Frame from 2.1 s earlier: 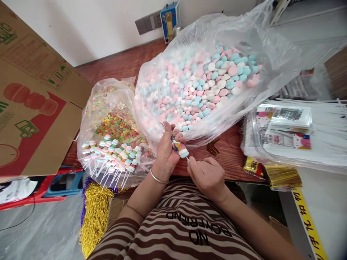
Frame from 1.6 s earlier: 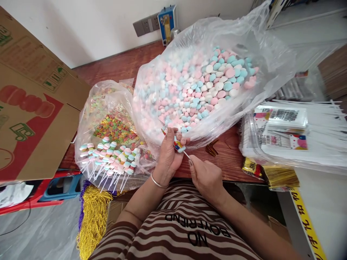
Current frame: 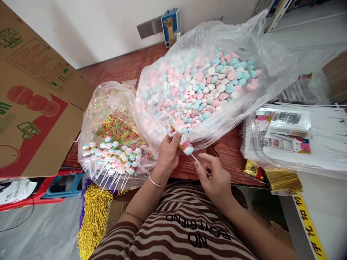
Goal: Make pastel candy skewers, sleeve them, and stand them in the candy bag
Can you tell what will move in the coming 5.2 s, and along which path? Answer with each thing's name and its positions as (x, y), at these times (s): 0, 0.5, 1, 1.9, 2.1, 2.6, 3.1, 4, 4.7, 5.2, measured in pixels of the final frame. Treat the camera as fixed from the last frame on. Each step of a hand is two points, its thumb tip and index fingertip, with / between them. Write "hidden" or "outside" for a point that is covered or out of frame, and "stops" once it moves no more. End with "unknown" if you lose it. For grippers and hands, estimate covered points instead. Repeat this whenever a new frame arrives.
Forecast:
pastel candy skewer: (185, 146) (182, 146) (184, 142) (192, 137) (197, 132) (180, 147) (185, 144) (198, 138) (192, 144) (190, 140)
clear printed candy sleeve: (175, 132) (172, 136) (180, 138) (187, 126) (194, 126) (175, 143) (182, 139) (195, 134) (190, 141) (188, 137)
left hand: (182, 131)/(181, 135) (181, 130)/(178, 131) (189, 140)/(192, 137) (189, 140)/(188, 147) (200, 152)/(197, 160) (163, 115)/(168, 116) (194, 133)/(194, 130) (213, 157)/(223, 154) (206, 158)/(207, 156) (203, 153)/(207, 155)
right hand: (197, 163)/(196, 159) (198, 165)/(193, 156) (197, 156)/(195, 163) (201, 158)/(196, 157) (205, 153)/(201, 153) (195, 164)/(191, 160) (196, 163)/(191, 162) (208, 161)/(215, 144) (204, 161)/(197, 168) (202, 163)/(196, 160)

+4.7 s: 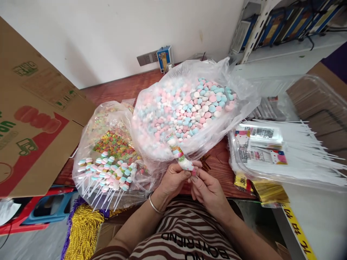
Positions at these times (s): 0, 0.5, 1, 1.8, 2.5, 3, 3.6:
pastel candy skewer: (181, 157) (180, 154) (183, 155) (179, 157) (184, 168) (192, 166) (189, 157)
clear printed candy sleeve: (179, 155) (178, 151) (182, 153) (178, 154) (187, 167) (194, 165) (191, 153)
left hand: (192, 171)/(195, 169) (191, 166)/(195, 168) (194, 167)/(200, 166) (187, 167)/(187, 163) (175, 170)/(178, 174) (176, 172)/(181, 170) (185, 170)/(183, 170)
right hand: (192, 174)/(187, 181) (191, 176)/(186, 173) (196, 162)/(195, 172) (188, 169)/(186, 175) (220, 163)/(217, 162) (186, 177)/(187, 183) (187, 170)/(189, 176)

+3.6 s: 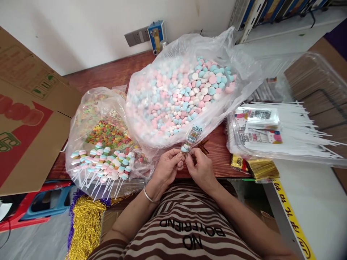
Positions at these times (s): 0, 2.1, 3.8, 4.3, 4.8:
pastel candy skewer: (189, 142) (186, 150) hidden hidden hidden
clear printed candy sleeve: (191, 139) (183, 148) hidden hidden hidden
gold twist tie: (184, 153) (195, 157) hidden hidden hidden
clear printed candy sleeve: hidden hidden hidden (246, 112) (258, 100)
left hand: (186, 155)/(183, 156) (197, 187)/(207, 185) unknown
right hand: (187, 156)/(190, 161) (190, 162)/(194, 169) unknown

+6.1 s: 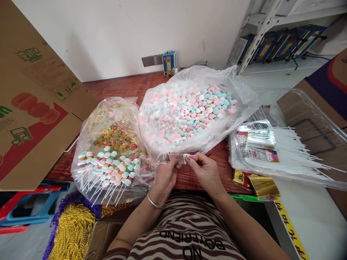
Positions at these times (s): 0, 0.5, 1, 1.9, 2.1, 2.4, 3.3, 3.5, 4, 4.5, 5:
clear printed candy sleeve: (177, 157) (172, 156) (169, 164) (81, 200) (102, 180) (122, 170) (149, 158) (149, 158) (155, 159) (156, 156) (160, 156)
pastel candy skewer: hidden hidden hidden hidden (126, 151) (139, 147) (180, 167) (180, 170) (181, 172) (185, 165) (184, 165)
left hand: (179, 153)/(174, 156) (170, 149)/(173, 157) unknown
right hand: (186, 158)/(191, 167) (185, 165)/(181, 159) (174, 175)/(170, 166) (103, 158)/(104, 160) (133, 152)/(132, 154) (153, 156)/(154, 159) (206, 179)/(203, 182) (208, 182)/(205, 182) (206, 173)/(206, 183) (209, 179)/(208, 183) (202, 179)/(200, 182)

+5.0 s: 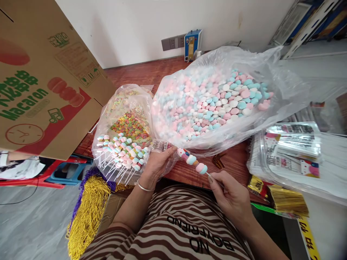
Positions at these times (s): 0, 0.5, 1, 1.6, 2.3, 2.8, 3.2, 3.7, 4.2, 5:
clear printed candy sleeve: (169, 148) (169, 142) (177, 142) (181, 138) (179, 139) (181, 137) (190, 139) (179, 133) (193, 143) (189, 135)
pastel candy skewer: (193, 161) (187, 161) (188, 159) (192, 155) (192, 156) (191, 152) (195, 154) (194, 151) (198, 150) (198, 152)
left hand: (177, 146)/(171, 146) (181, 141)/(178, 137) (178, 130)/(185, 135) (189, 134)/(192, 142) (188, 131)/(190, 142) (182, 130)/(184, 136) (191, 131)/(196, 143) (188, 130)/(189, 129) (199, 138)/(202, 142) (199, 129)/(203, 130)
right hand: (211, 179)/(208, 182) (204, 175)/(197, 184) (199, 179)/(195, 178) (199, 175)/(195, 176) (199, 174)/(197, 172) (204, 167)/(200, 174) (203, 172)/(201, 168) (204, 169)/(202, 168) (199, 163)/(199, 165) (205, 163)/(199, 173)

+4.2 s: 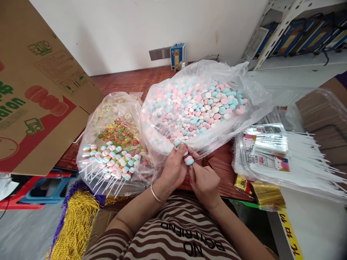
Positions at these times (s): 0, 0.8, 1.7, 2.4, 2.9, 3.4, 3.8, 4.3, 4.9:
clear printed candy sleeve: (181, 148) (176, 141) (173, 137) (174, 143) (181, 147) (181, 146) (181, 149) (185, 149) (178, 141)
pastel candy skewer: (186, 155) (185, 157) (183, 150) (179, 154) (184, 154) (185, 153) (184, 154) (186, 154) (184, 149)
left hand: (185, 144)/(189, 147) (184, 135)/(188, 136) (178, 132)/(186, 144) (168, 123)/(173, 133) (176, 129)/(184, 133) (182, 132)/(185, 136) (184, 139)/(183, 141) (194, 138)/(189, 143) (185, 137)/(182, 136)
right hand: (188, 167)/(188, 169) (192, 166)/(188, 177) (192, 167)/(189, 174) (189, 177)/(186, 177) (192, 169)/(187, 179) (191, 169)/(189, 170) (194, 169)/(190, 178) (191, 167)/(194, 177) (195, 164)/(189, 172)

